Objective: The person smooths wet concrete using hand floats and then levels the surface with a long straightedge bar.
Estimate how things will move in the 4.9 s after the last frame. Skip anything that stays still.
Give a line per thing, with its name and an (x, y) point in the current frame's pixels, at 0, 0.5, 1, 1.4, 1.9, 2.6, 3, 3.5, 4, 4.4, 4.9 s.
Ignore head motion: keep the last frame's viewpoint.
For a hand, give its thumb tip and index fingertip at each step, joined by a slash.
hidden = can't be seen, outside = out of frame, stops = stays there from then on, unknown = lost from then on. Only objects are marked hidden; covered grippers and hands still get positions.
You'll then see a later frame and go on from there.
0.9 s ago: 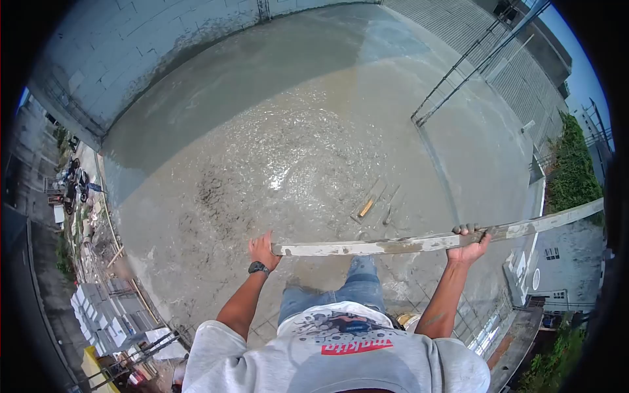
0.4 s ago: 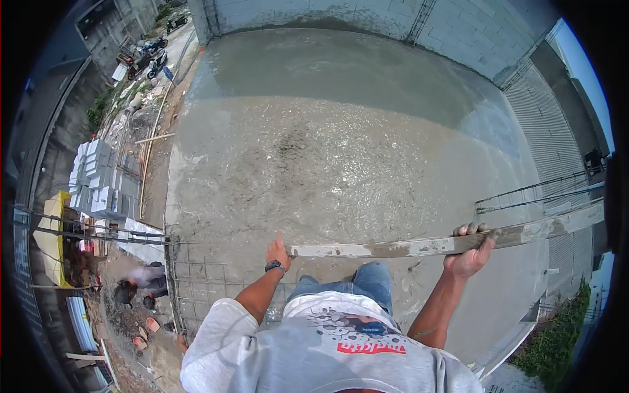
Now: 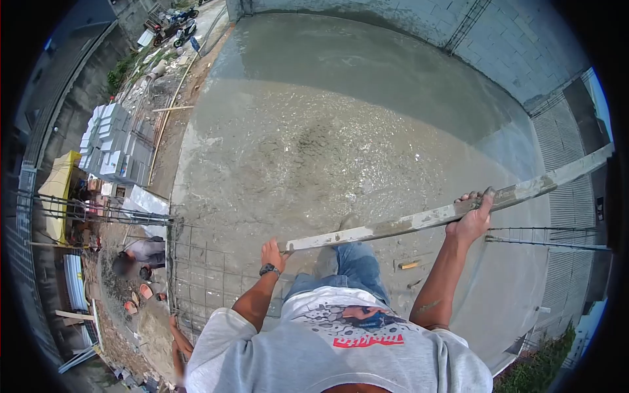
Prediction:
long metal straightedge bar: (488, 201) (453, 137) (444, 135) (432, 127) (423, 142) (426, 142) (425, 135) (418, 125) (408, 114) (401, 104) (392, 98)
left hand: (289, 255)/(275, 238) (276, 199)/(274, 188) (272, 161)/(270, 155) (283, 125)/(280, 117) (325, 131)/(328, 122) (353, 126)/(358, 121) (352, 127)/(356, 121) (348, 130)/(349, 125) (347, 130)/(345, 124) (345, 128)/(343, 122) (342, 128)/(339, 122)
right hand: (491, 193)/(480, 194) (448, 122)/(442, 128) (435, 120)/(431, 127) (424, 112)/(421, 123) (417, 145)/(415, 151) (425, 146)/(425, 154) (422, 139)/(422, 147) (414, 128)/(415, 137) (405, 116)/(406, 124) (397, 108)/(399, 115) (387, 101)/(390, 108)

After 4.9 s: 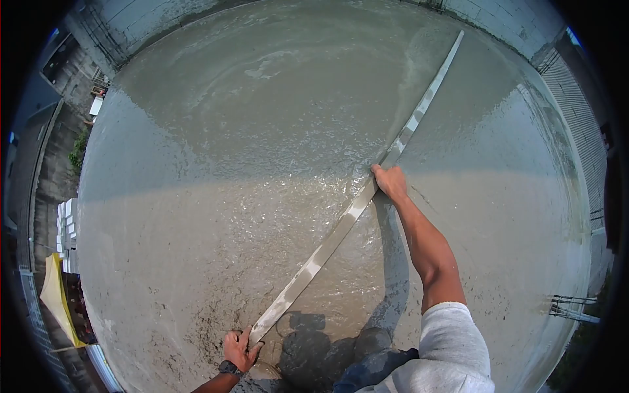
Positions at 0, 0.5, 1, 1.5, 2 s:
long metal straightedge bar: (387, 164) (348, 168) (312, 181) (288, 200) (283, 191)
left hand: (260, 347)/(248, 330) (249, 356)/(236, 340) (244, 373)/(230, 358) (241, 385)/(230, 370) (241, 385)/(230, 374)
right hand: (374, 169)/(386, 178) (339, 170)/(353, 178) (300, 193)/(318, 197) (275, 214)/(297, 216) (285, 181)/(301, 180)

